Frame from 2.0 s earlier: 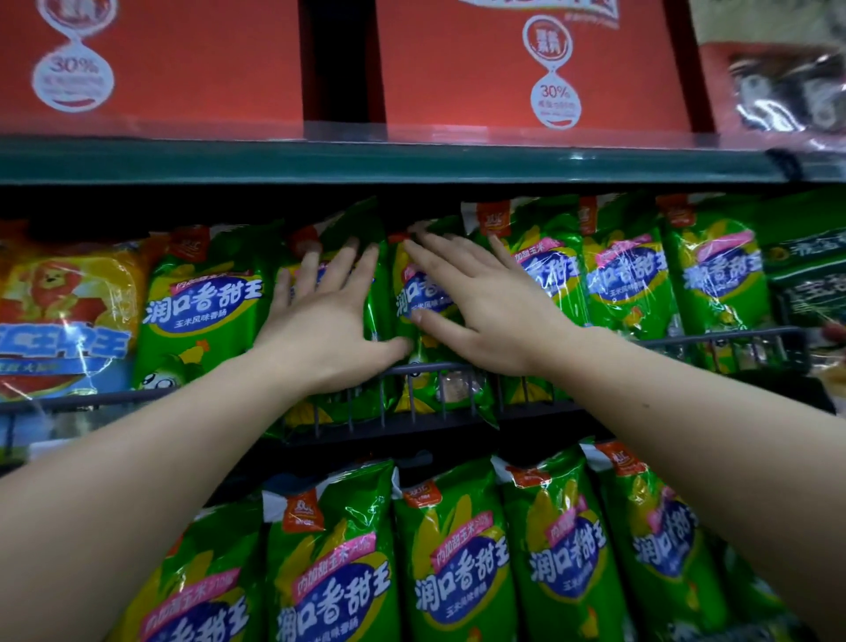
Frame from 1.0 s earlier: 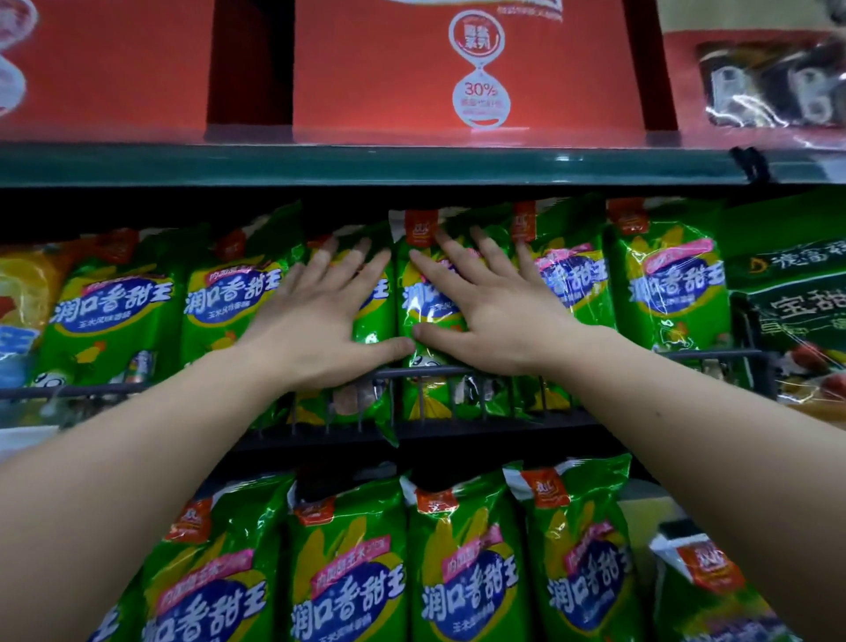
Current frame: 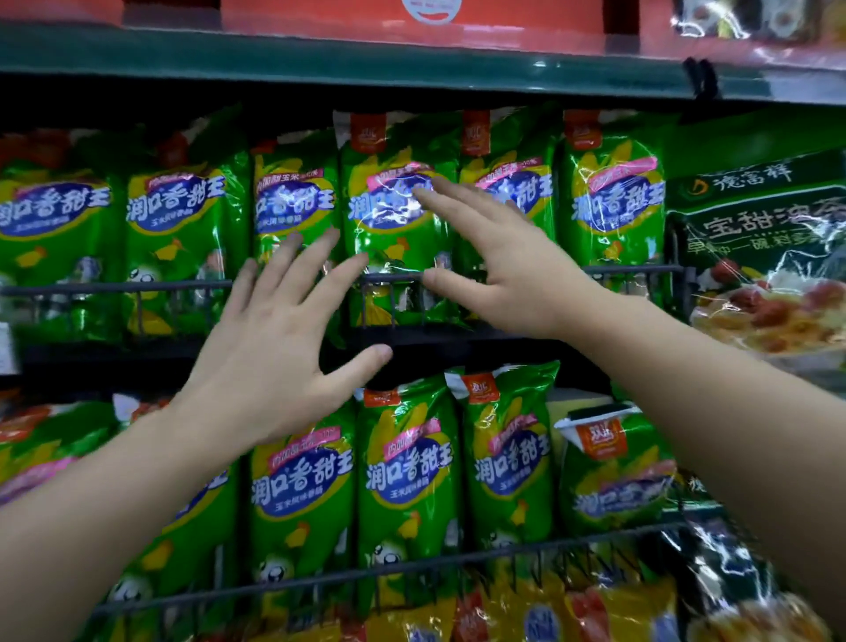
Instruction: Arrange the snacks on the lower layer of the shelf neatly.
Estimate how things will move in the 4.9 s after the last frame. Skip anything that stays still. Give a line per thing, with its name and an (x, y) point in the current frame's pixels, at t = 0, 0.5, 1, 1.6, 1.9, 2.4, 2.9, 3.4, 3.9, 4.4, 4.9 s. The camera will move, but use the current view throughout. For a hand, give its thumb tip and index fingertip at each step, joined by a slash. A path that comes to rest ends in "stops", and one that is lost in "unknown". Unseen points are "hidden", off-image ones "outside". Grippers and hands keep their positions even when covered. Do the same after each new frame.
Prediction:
green corn sausage bag: (617, 481) (617, 481) (616, 474) (602, 443) (609, 442) (602, 444) (609, 442) (617, 442) stops
left hand: (387, 344)/(363, 248) (565, 531)/(525, 416) (614, 482)/(576, 431) (584, 413)/(551, 427) (599, 414)/(565, 426) (579, 479)/(526, 400) (601, 477)/(546, 392) (585, 498)/(543, 410) (419, 502)/(395, 432) (363, 506)/(333, 426) (364, 506)/(349, 418)
right hand: (424, 269)/(418, 184) (681, 462)/(686, 397) (647, 494)/(675, 428) (634, 435)/(645, 400) (641, 433)/(648, 415) (637, 443)/(645, 424) (633, 474)/(654, 438) (618, 512)/(650, 461) (466, 530)/(478, 463) (368, 506)/(392, 418) (363, 504)/(377, 419)

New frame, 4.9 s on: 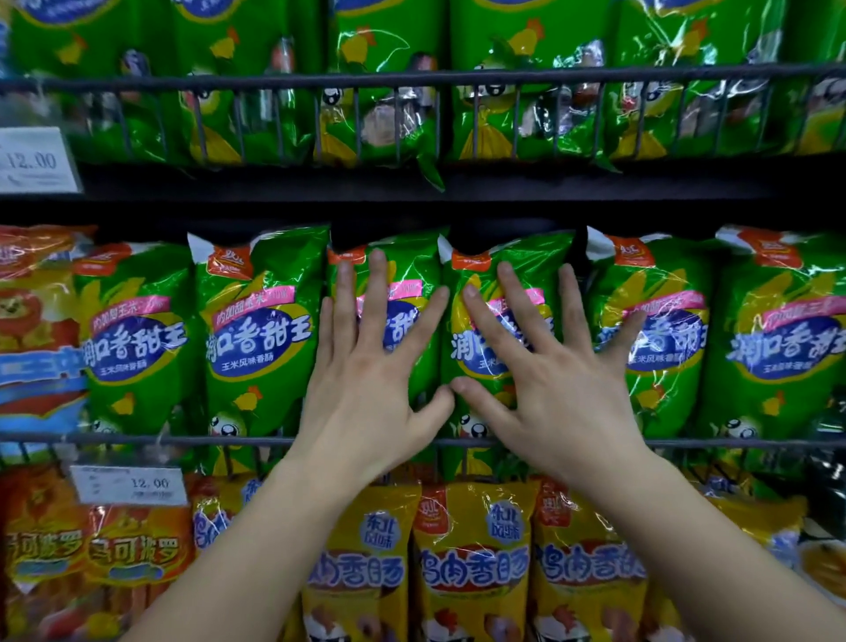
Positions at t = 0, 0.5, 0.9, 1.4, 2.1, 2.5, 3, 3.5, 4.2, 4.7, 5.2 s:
yellow and blue lion sausage bag: (37, 342) (37, 342) (37, 342) (37, 342) (37, 342) (37, 342) (37, 342) (43, 346) (42, 343) (74, 343) (51, 343)
left hand: (453, 379)/(440, 283) (451, 384)/(424, 282) (351, 376)/(269, 291) (215, 351)/(170, 285) (199, 372)/(174, 278) (201, 383)/(177, 279) (6, 385)/outside outside outside (6, 368)/outside outside
right hand: (454, 376)/(472, 286) (455, 377)/(477, 291) (455, 378)/(475, 296) (263, 391)/(267, 310) (210, 373)/(224, 284) (200, 371)/(222, 281) (102, 380)/(129, 286) outside/(4, 202) outside/(20, 244) outside/(68, 239) outside/(45, 215)

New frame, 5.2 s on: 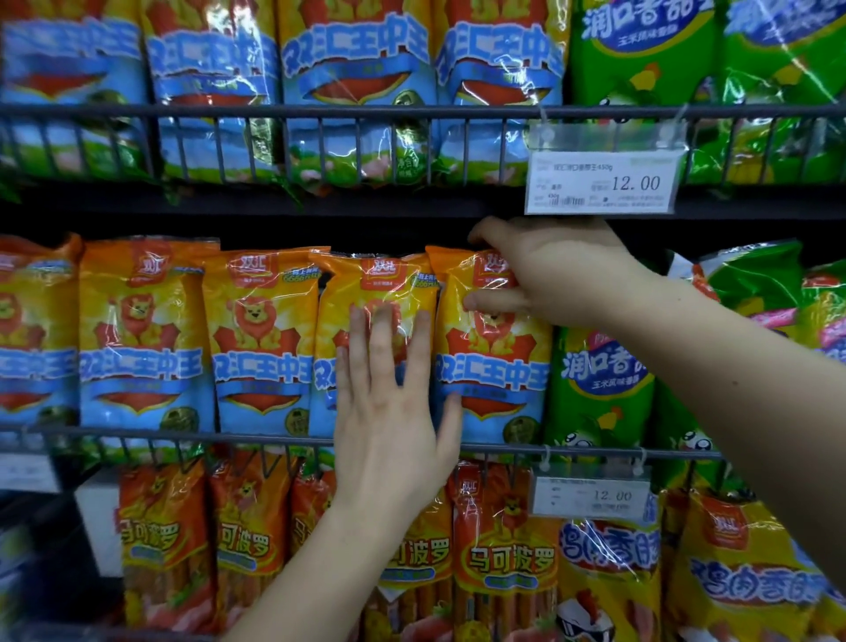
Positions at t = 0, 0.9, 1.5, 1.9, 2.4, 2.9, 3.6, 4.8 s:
yellow and blue lion sausage bag: (260, 351) (260, 351) (260, 351) (260, 351) (260, 351) (260, 351) (276, 359) (268, 356)
left hand: (453, 387)/(414, 318) (377, 391)/(317, 362) (382, 385)/(321, 354) (381, 392)/(323, 379) (381, 402)/(311, 377) (329, 403)/(244, 359) (289, 388)/(226, 303) (202, 359)/(148, 279)
right hand: (462, 299)/(474, 231) (348, 275)/(374, 249) (339, 280)/(370, 247) (342, 292)/(377, 250) (345, 279)/(387, 247) (337, 280)/(364, 239) (225, 267)/(256, 247) (219, 270)/(256, 237)

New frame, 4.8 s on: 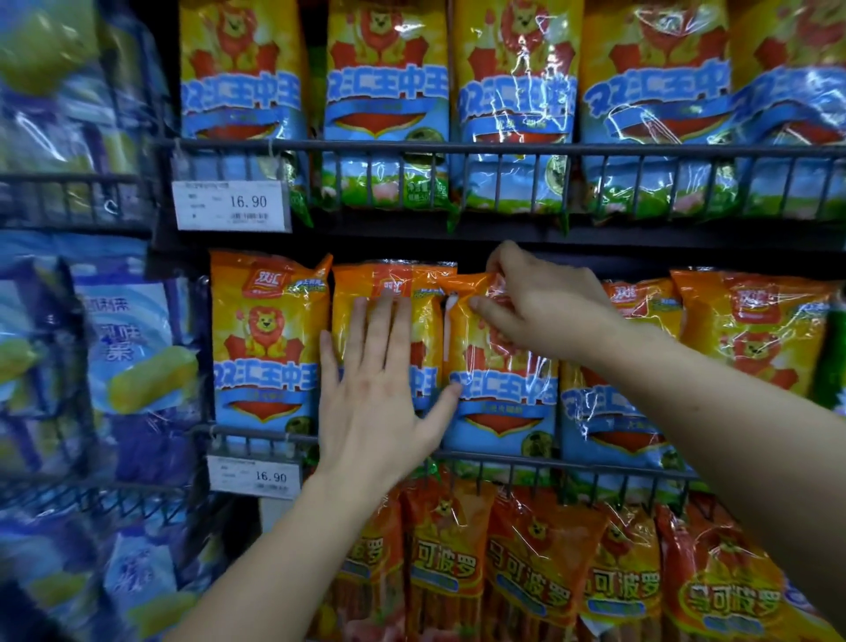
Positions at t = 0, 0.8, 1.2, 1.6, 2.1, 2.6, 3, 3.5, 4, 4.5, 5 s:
orange Marco Polo sausage pack: (370, 572) (370, 572) (370, 572) (370, 572) (370, 572) (370, 572) (370, 572) (370, 572) (370, 572) (357, 550) (330, 545)
left hand: (457, 378)/(400, 299) (443, 361)/(415, 279) (433, 361)/(409, 281) (385, 379)/(355, 299) (396, 378)/(368, 289) (404, 387)/(364, 287) (385, 419)/(356, 328) (356, 543)/(342, 463) (348, 591)/(322, 538) (345, 578)/(326, 526) (297, 571)/(293, 520)
right hand: (468, 293)/(489, 262) (472, 298)/(470, 275) (477, 299)/(487, 267) (464, 358)/(478, 309) (446, 365)/(463, 284) (448, 366)/(466, 286) (447, 378)/(464, 303) (448, 478)/(461, 419) (386, 613)/(412, 553) (363, 622)/(406, 559) (317, 598)/(371, 540)

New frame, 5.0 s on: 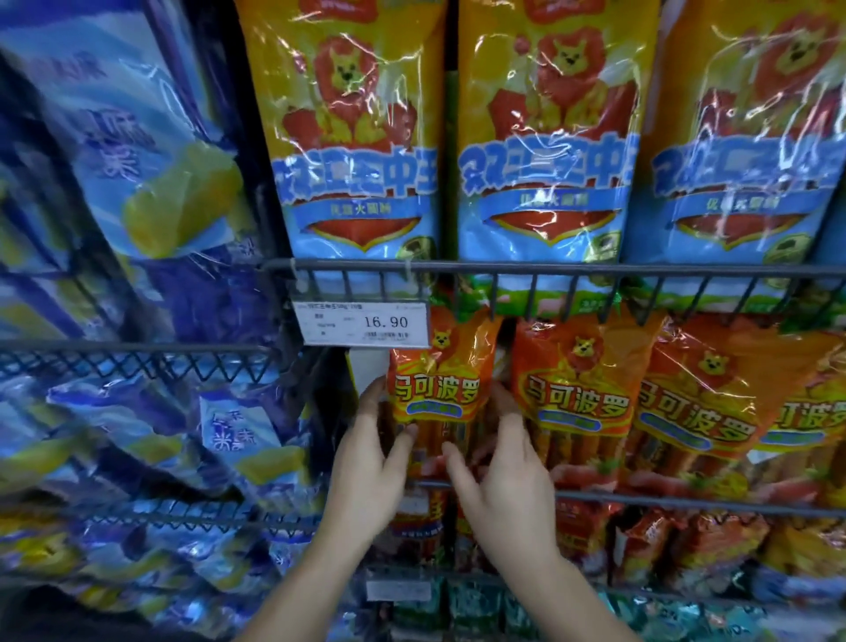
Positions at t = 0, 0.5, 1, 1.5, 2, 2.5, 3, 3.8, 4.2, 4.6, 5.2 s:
orange Marco Polo sausage pack: (439, 394) (410, 391) (401, 394) stops
orange Marco Polo sausage pack: (576, 404) (576, 404) (576, 404) (576, 404) (576, 404) (566, 401) (545, 395) (511, 399) stops
left hand: (409, 422)/(393, 373) (381, 414)/(362, 375) (366, 397)/(353, 377) (411, 423)/(378, 392) (547, 439)/(496, 375) (546, 439)/(497, 379) (533, 431)/(477, 371) (502, 445)/(455, 391) (514, 455)/(495, 404) (541, 466)/(504, 400) (648, 429)/(608, 380)
right hand: (441, 446)/(491, 387) (430, 432)/(465, 373) (425, 429)/(461, 363) (451, 452)/(470, 398) (603, 456)/(646, 416) (583, 460)/(619, 418) (580, 440)/(608, 405) (539, 447)/(568, 407) (536, 444)/(560, 421) (568, 456)/(580, 436) (696, 465)/(732, 431)

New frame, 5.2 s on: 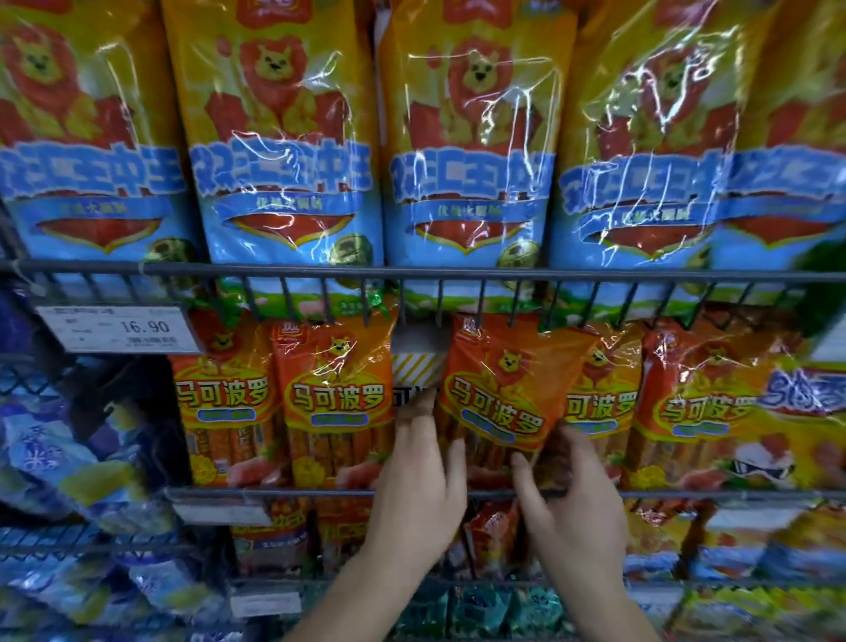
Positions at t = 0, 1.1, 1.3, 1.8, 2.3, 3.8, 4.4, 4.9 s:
orange Marco Polo sausage pack: (502, 400) (466, 398) (466, 400) (461, 403) (456, 406) stops
left hand: (458, 425)/(432, 380) (437, 422)/(403, 385) (440, 431)/(407, 388) (491, 462)/(469, 391) (499, 468)/(462, 393) (622, 435)/(602, 339) (625, 449)/(593, 354) (609, 465)/(591, 375)
right hand: (512, 457)/(548, 423) (499, 427)/(517, 391) (495, 430)/(514, 397) (499, 446)/(512, 422) (570, 484)/(573, 457) (642, 447)/(671, 371) (632, 442)/(661, 375) (634, 453)/(666, 380)

